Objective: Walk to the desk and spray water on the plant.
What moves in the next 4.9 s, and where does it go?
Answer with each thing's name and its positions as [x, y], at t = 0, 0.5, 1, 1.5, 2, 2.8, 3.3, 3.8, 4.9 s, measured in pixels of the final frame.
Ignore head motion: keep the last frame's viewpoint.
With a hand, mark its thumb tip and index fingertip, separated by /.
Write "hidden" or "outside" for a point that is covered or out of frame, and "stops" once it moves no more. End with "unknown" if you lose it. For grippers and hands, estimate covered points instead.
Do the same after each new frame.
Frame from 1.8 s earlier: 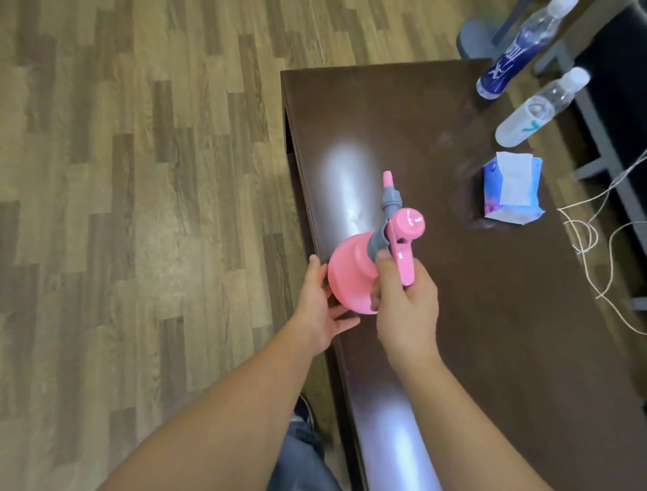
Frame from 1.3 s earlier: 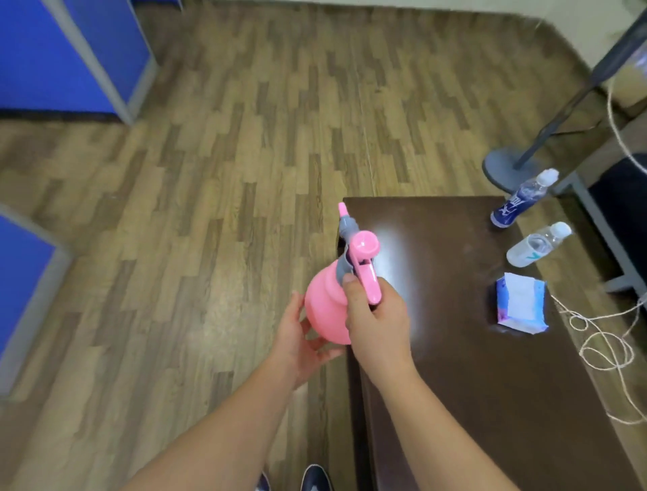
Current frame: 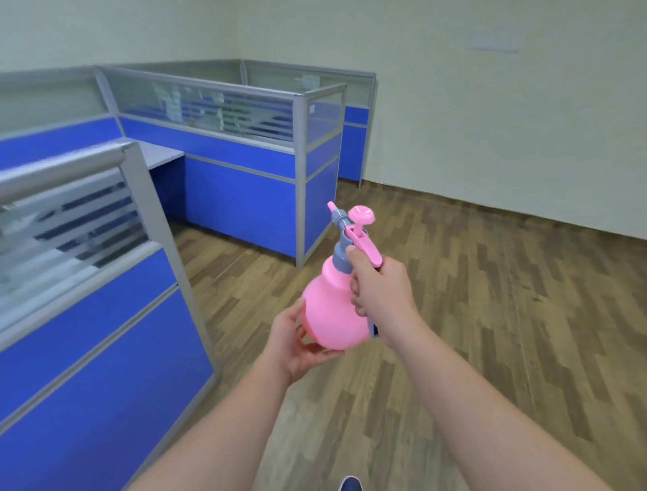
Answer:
pink spray bottle: [337, 302] [299, 187] [239, 148] [186, 136] [119, 138] [26, 176] [19, 186] [18, 191] [22, 191]
left hand: [309, 302]/[319, 308] [281, 201]/[287, 205] [227, 161]/[233, 166] [175, 148]/[181, 151] [109, 150]/[115, 157] [21, 193]/[30, 196] [11, 202]/[26, 202] [8, 206]/[25, 206] [12, 200]/[26, 201]
right hand: [351, 249]/[351, 276] [302, 144]/[307, 163] [236, 110]/[242, 125] [178, 105]/[186, 115] [106, 106]/[116, 114] outside/[11, 148] outside outside outside

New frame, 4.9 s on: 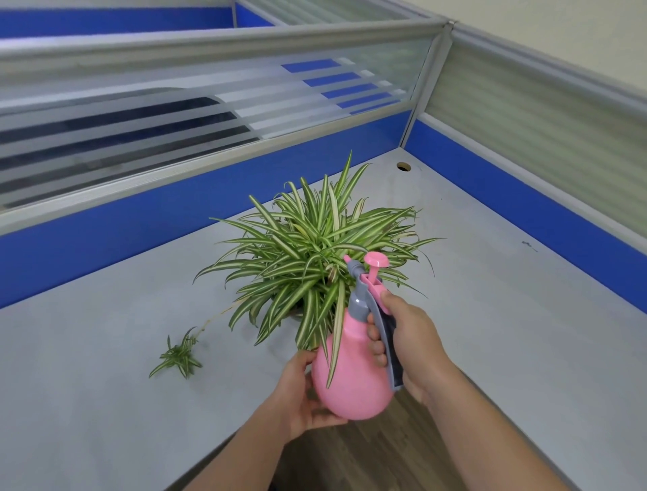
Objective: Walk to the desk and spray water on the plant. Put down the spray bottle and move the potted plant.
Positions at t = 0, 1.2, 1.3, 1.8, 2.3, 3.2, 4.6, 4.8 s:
pink spray bottle: [353, 366] [344, 365] [336, 364] [240, 383] [159, 409] [152, 402] stops
potted spider plant with broad striped leaves: [318, 255] [318, 255] [318, 255] [318, 255] [318, 255] [318, 255] [332, 259] [336, 257]
left hand: [322, 353]/[340, 370] [311, 352]/[329, 366] [304, 353]/[322, 364] [210, 384]/[226, 384] [121, 412]/[145, 402] [204, 436]/[228, 425] [283, 289]/[286, 295] [284, 288]/[292, 289]
right hand: [380, 288]/[365, 324] [373, 286]/[358, 328] [361, 292]/[349, 339] [238, 368]/[240, 392] [127, 395]/[133, 427] [253, 365]/[248, 373] [363, 296]/[361, 293] [374, 296]/[369, 293]

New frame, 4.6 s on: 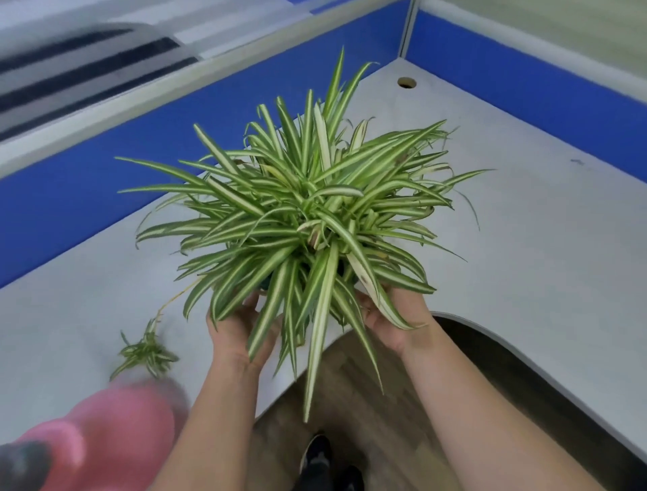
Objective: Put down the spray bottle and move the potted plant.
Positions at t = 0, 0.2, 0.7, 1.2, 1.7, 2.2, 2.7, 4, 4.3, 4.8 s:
potted spider plant with broad striped leaves: [313, 221] [321, 216] [398, 204] [529, 204] outside outside outside outside stops
left hand: [247, 275]/[248, 284] [256, 267]/[266, 268] [319, 240]/[341, 240] [417, 236]/[453, 237] [545, 247]/[584, 257] outside outside outside outside outside
right hand: [366, 266]/[361, 263] [381, 263]/[374, 261] [452, 261]/[451, 258] [610, 284]/[610, 277] outside outside outside outside outside outside

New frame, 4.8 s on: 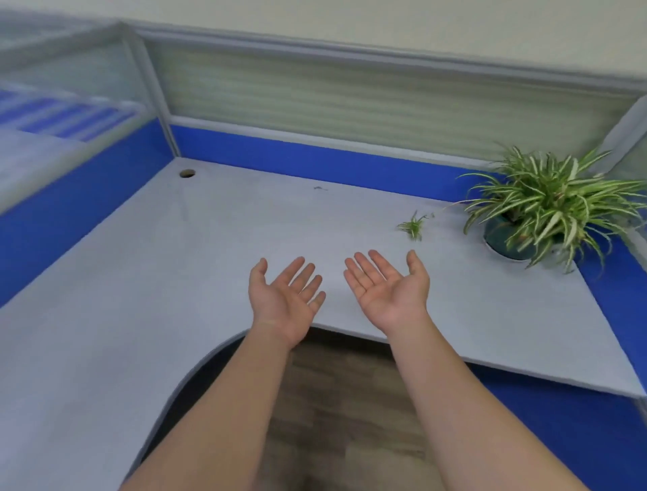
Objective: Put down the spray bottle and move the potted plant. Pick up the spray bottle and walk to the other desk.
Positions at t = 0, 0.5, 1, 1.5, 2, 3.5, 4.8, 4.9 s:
left hand: [266, 254]/[305, 255] outside/[109, 447] outside outside outside unknown
right hand: [406, 248]/[369, 252] [183, 349]/[151, 374] outside outside outside unknown

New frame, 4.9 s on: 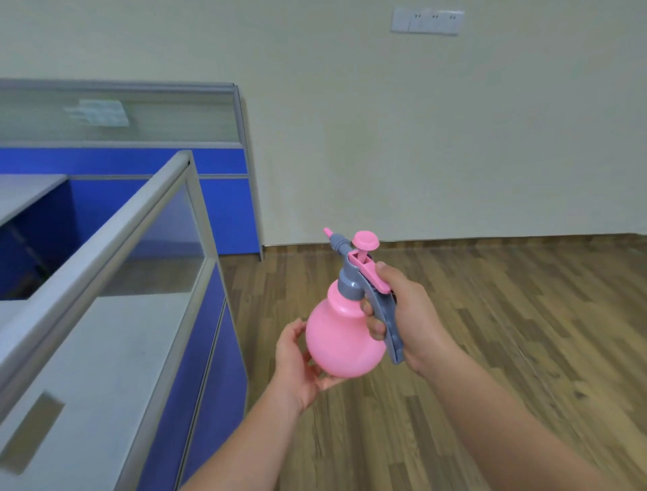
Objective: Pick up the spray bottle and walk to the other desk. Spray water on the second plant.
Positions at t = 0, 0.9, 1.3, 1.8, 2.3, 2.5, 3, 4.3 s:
pink spray bottle: [345, 328] [283, 182] [229, 169] [160, 165] [82, 171] [50, 185] outside outside
left hand: [308, 321]/[320, 325] [266, 192]/[273, 195] [212, 180]/[221, 185] [146, 181]/[154, 185] [72, 187]/[78, 194] [41, 197]/[46, 210] outside outside
right hand: [377, 266]/[360, 288] [287, 129]/[285, 143] [227, 120]/[225, 137] [148, 114]/[152, 129] [61, 113]/[68, 127] [19, 122]/[26, 151] outside outside

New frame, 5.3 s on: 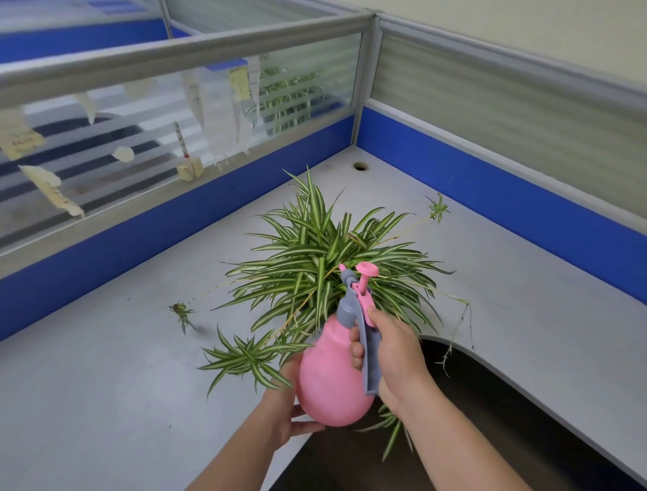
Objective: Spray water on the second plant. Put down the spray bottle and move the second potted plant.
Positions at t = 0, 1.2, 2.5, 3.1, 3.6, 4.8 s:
pink spray bottle: [335, 371] [331, 370] [110, 479] outside outside outside
left hand: [301, 352]/[313, 369] [298, 353]/[311, 370] [66, 490]/[110, 474] outside outside [276, 348]/[296, 347]
right hand: [365, 312]/[350, 325] [359, 311]/[345, 325] outside outside outside [374, 380]/[370, 369]

